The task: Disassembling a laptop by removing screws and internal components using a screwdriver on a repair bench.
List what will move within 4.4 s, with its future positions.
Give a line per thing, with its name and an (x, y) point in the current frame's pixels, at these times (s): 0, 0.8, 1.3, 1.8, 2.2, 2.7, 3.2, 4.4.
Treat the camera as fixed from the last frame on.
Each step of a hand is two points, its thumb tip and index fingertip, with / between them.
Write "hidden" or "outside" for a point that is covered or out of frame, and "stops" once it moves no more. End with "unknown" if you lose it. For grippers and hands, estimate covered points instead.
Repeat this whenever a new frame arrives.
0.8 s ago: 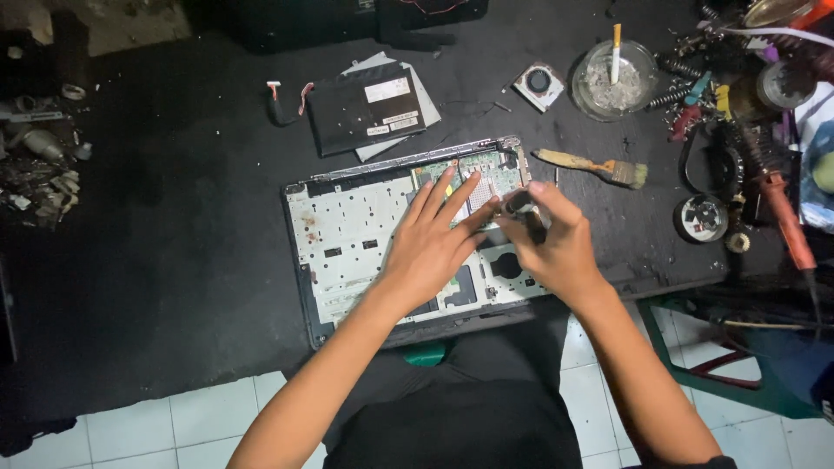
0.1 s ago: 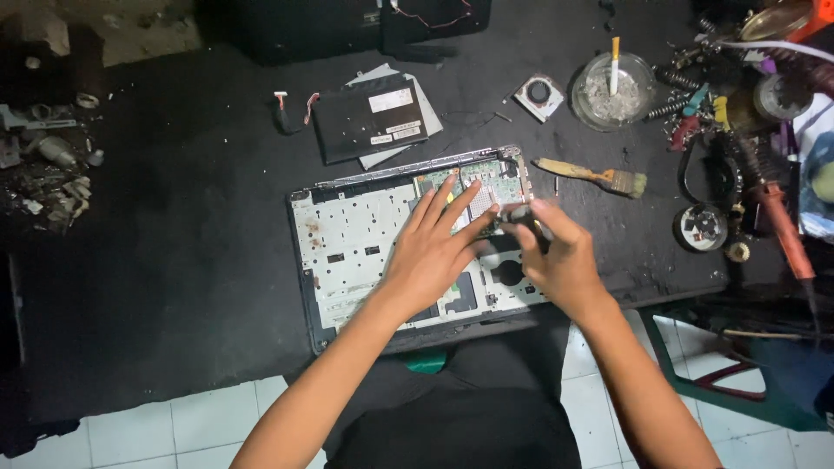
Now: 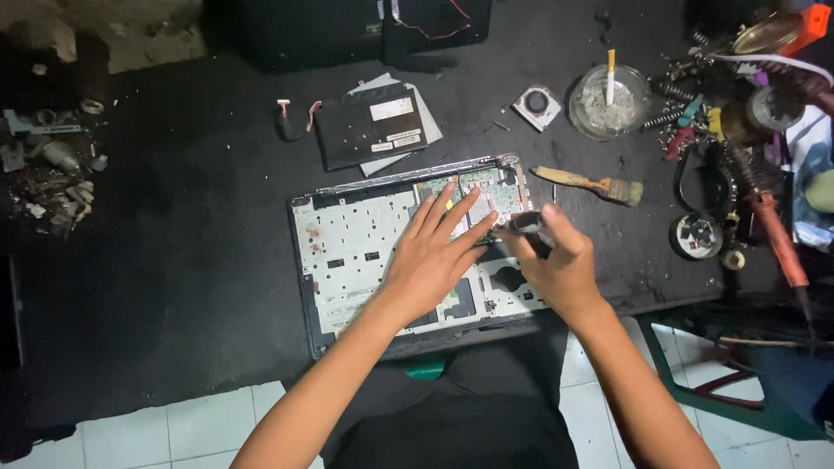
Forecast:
black and white screwdriver: (524, 223) (523, 224) (527, 214) (518, 218) (516, 215) (554, 228) (528, 244) (541, 257)
left hand: (485, 250)/(497, 215) (488, 249)/(500, 214) (486, 249)/(498, 215) (485, 247)/(497, 216) (487, 247)/(496, 216) (489, 246)/(495, 200) (346, 133)/(351, 127) (427, 268)/(421, 265)
right hand: (512, 232)/(544, 202) (515, 231)/(527, 200) (506, 229)/(546, 192) (509, 233)/(537, 197) (506, 228)/(529, 197) (512, 235)/(555, 194) (506, 259)/(561, 224) (511, 271)/(584, 242)

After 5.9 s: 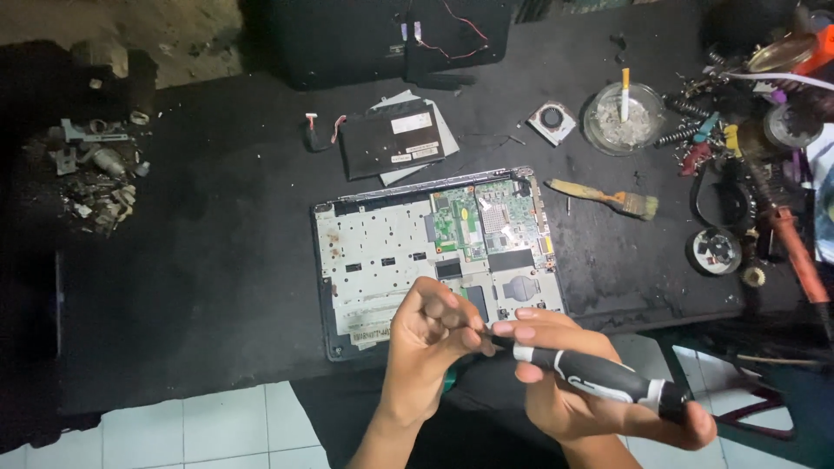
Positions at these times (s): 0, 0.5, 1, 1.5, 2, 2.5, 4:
black and white screwdriver: (589, 374) (540, 161) (518, 176) (507, 182) stops
left hand: (481, 332)/(457, 311) (508, 294)/(494, 248) (505, 283)/(488, 252) stops
right hand: (599, 392)/(520, 352) (515, 172)/(587, 132) (504, 191)/(544, 157) (488, 194)/(525, 162) (495, 199)/(524, 167) (489, 195)/(525, 161) (483, 191)/(511, 161)

